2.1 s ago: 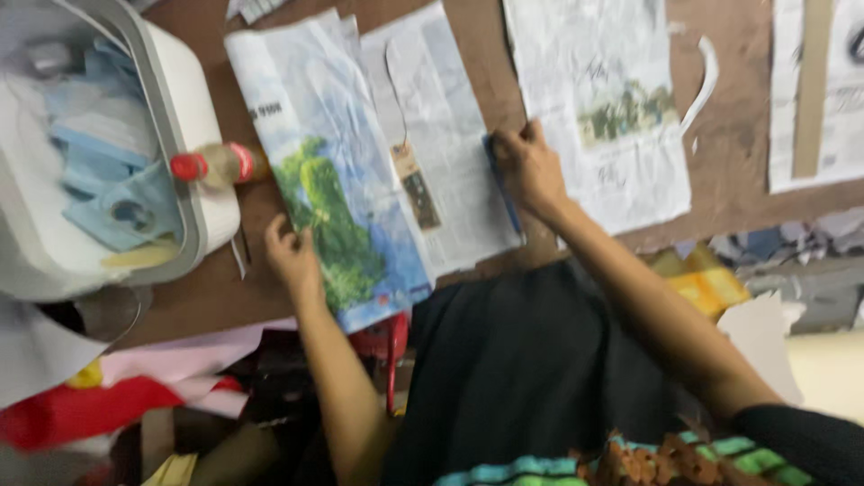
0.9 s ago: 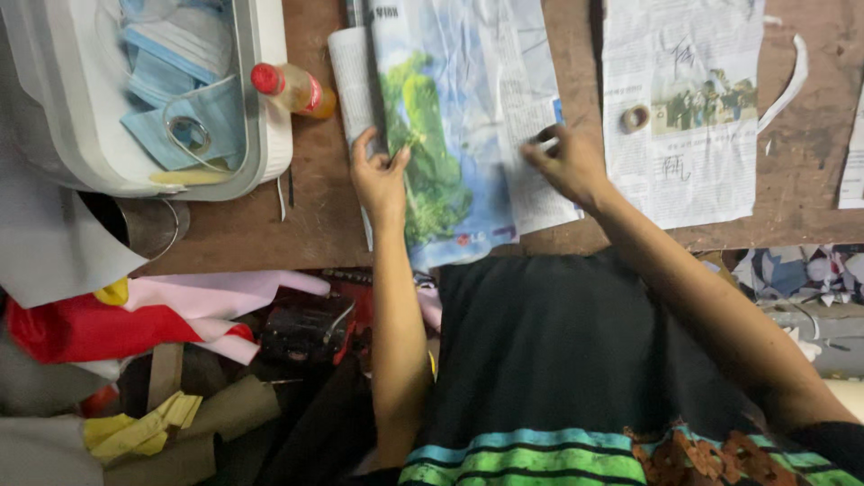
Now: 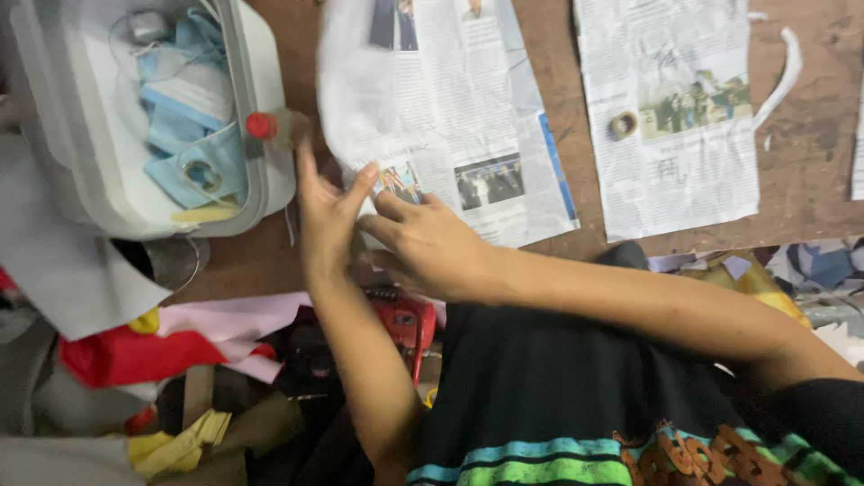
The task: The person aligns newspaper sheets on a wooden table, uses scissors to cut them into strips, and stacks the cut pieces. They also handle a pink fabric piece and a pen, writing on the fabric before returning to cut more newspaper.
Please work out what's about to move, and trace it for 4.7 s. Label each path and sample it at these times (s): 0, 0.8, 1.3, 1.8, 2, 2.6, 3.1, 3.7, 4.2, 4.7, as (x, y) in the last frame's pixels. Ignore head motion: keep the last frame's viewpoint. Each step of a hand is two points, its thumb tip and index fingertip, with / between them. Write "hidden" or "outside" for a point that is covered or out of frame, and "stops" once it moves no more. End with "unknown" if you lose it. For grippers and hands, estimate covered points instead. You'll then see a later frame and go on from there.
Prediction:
newspaper sheet with green landscape ad: (405, 101) (402, 142) (390, 144) (556, 109) (632, 100) (752, 46) (813, 29) (804, 33) (831, 51) (846, 15)
left hand: (375, 168)/(313, 116) (330, 180)/(336, 153) (335, 194)/(328, 164) (440, 112)/(421, 77) (503, 89)/(491, 56) (802, 63)/outside outside (698, 115)/(666, 63) (680, 90)/(663, 57) (659, 97)/(653, 70)
right hand: (384, 260)/(375, 233) (493, 183)/(512, 158) (494, 177)/(501, 163) (719, 124)/(729, 112) (778, 142)/(787, 128) (811, 122)/(812, 101) (854, 103)/(814, 103) outside outside outside

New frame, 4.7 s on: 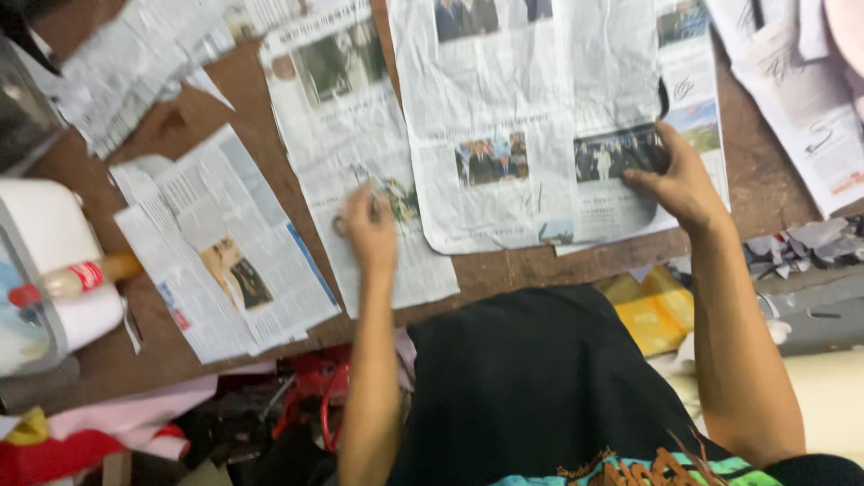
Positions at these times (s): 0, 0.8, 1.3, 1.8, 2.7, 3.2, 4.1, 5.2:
newspaper sheet with green landscape ad: (529, 101) (502, 123) (525, 129) (486, 140) (399, 152) (308, 144) (458, 213) (503, 246)
left hand: (384, 197)/(370, 178) (448, 167)/(437, 158) (474, 161)/(443, 141) (465, 150)/(461, 140) (313, 55)/(169, 8) (195, 137)/(76, 132) (331, 211)/(268, 155) (534, 227)/(527, 218)
right hand: (628, 178)/(653, 125) (465, 260)/(466, 207) (598, 163)/(610, 138) (576, 162)/(576, 138) (496, 227)/(495, 148) (511, 234)/(500, 186) (592, 225)/(569, 207) (639, 193)/(647, 191)

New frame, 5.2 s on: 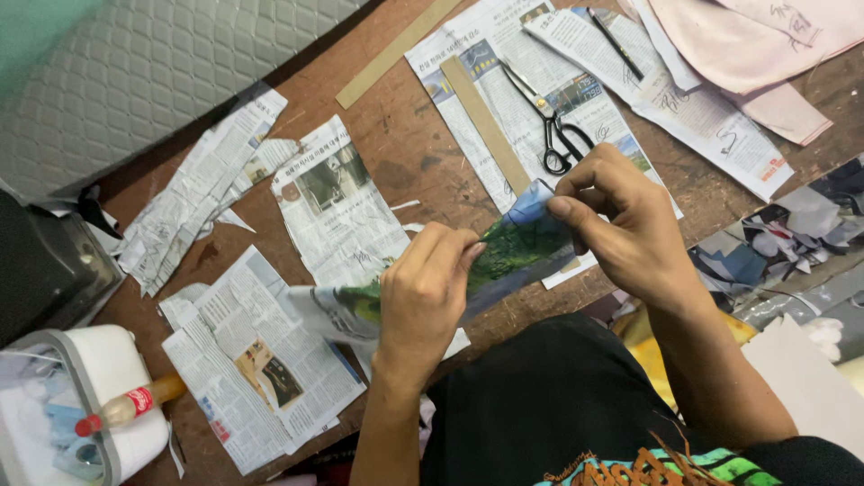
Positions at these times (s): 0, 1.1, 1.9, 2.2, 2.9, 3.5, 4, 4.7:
newspaper sheet with green landscape ad: (466, 267) (444, 306) (279, 433) (268, 462) outside (451, 280) (425, 217) (437, 184)
left hand: (481, 246)/(473, 240) (302, 295)/(302, 284) (358, 243)/(306, 199) (366, 246)/(280, 178) (382, 226)/(293, 109) (350, 276)/(341, 261) (378, 123)/(358, 112) (445, 164)/(427, 133)
right hand: (553, 205)/(561, 203) (675, 189)/(684, 166) (494, 185)/(492, 147) (544, 132)/(529, 116) (394, 191)/(385, 165) (654, 127)/(667, 135) (571, 272)/(575, 272) (549, 287)/(551, 292)

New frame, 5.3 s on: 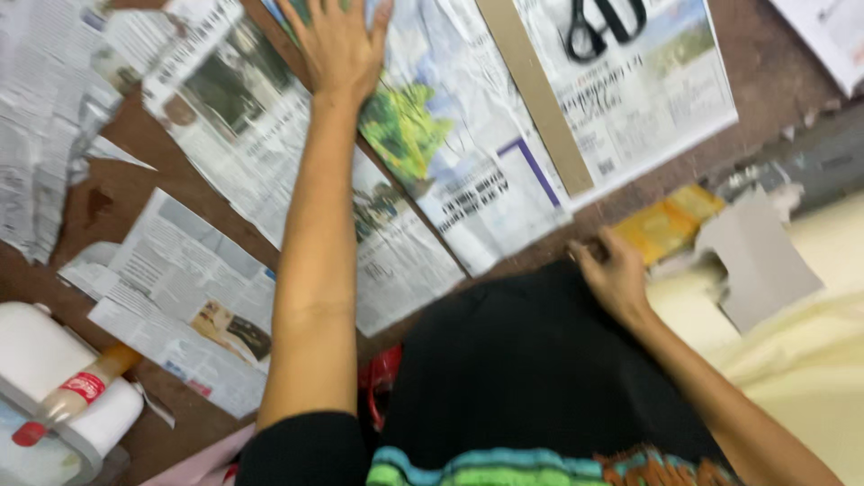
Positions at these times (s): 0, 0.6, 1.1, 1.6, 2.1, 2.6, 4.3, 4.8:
newspaper sheet with green landscape ad: (432, 121) (425, 99) (435, 132) stops
newspaper piece with two photos: (277, 155) (277, 155) (277, 155) (277, 155) (265, 169) (263, 184) stops
brown cardboard strip: (527, 81) (527, 81) (527, 81) (527, 81) (518, 58) (510, 45) (470, 118) (486, 140)
left hand: (392, 5)/outside (496, 173)/(490, 132) unknown
right hand: (567, 243)/(578, 235) (505, 235)/(504, 174) (518, 244)/(526, 180) (521, 251)/(536, 192) (560, 202)/(568, 175) (542, 140)/(572, 112) (528, 234)/(534, 195) (555, 238)/(557, 217)

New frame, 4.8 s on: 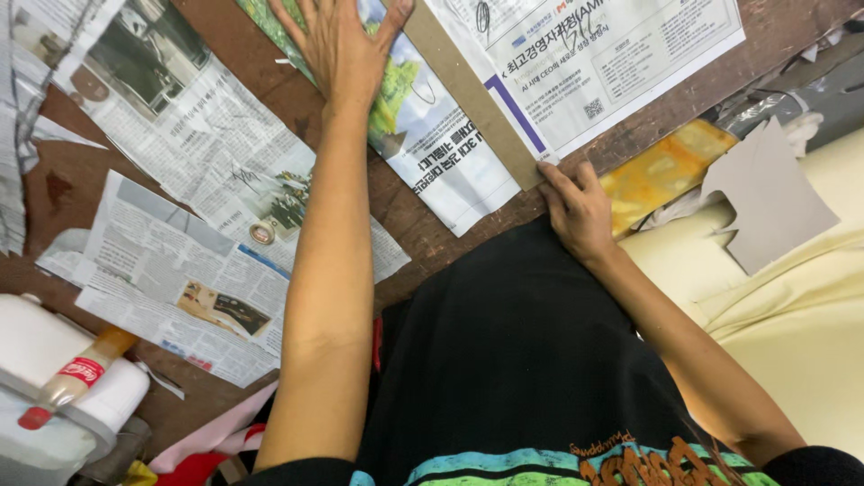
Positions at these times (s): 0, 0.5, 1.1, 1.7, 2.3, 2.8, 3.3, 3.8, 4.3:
brown cardboard strip: (462, 81) (453, 57) (451, 50) (430, 40) (409, 8) stops
black pen: hidden hidden hidden hidden hidden outside outside (419, 77) (373, 144)
left hand: (414, 1)/outside outside (415, 3)/outside (453, 184)/(411, 131) (434, 183)/(387, 142) (526, 129)/(528, 109) (489, 226)/(479, 216) (267, 289)/(245, 287) (261, 243)/(258, 235)
right hand: (544, 187)/(544, 163) (536, 187)/(543, 158) (554, 166)/(557, 143) (534, 177)/(527, 142) (612, 107)/(613, 83) outside outside (448, 37)/(436, 35) (401, 127)/(380, 116)

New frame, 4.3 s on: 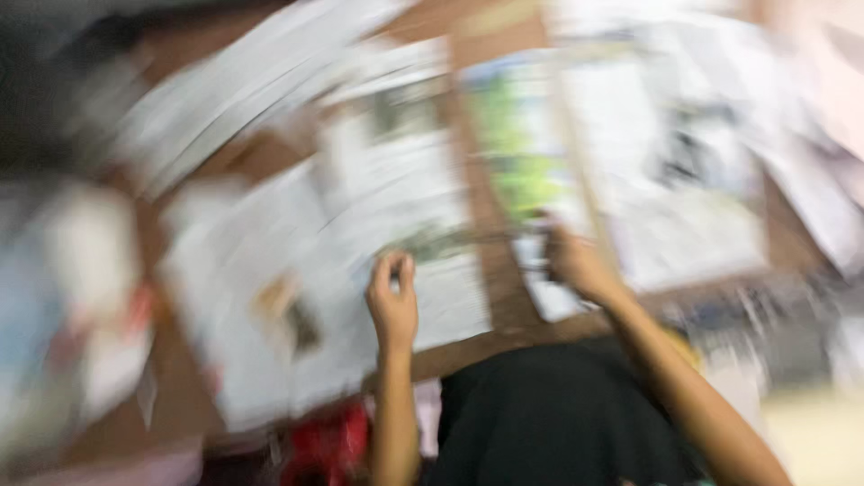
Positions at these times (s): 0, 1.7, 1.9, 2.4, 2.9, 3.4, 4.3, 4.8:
black pen: (520, 232) hidden hidden outside outside outside (831, 169) outside
small curved pink fabric piece: (861, 63) (861, 63) (861, 63) (847, 28) (824, 51) (808, 68) (733, 147) (734, 140)
thin white paper scrap: hidden (800, 113) (800, 113) (794, 113) (701, 146) (742, 239) (736, 247) (736, 247)
tapered newspaper pattern with orange corner: (783, 135) (783, 135) (783, 135) (783, 135) (783, 135) (783, 135) (783, 135) (735, 96)
left hand: (411, 262)/(407, 257) (791, 193)/(781, 175) (779, 153)/(748, 126) (790, 128)/(773, 101) (710, 153)/(696, 152) (737, 232)/(717, 216) (735, 80)/(702, 89) (758, 107)/(700, 78)
right hand: (554, 227)/(533, 217) outside outside/(854, 143) outside (861, 60)/outside (862, 44)/outside (816, 169)/(817, 162) (855, 161)/outside

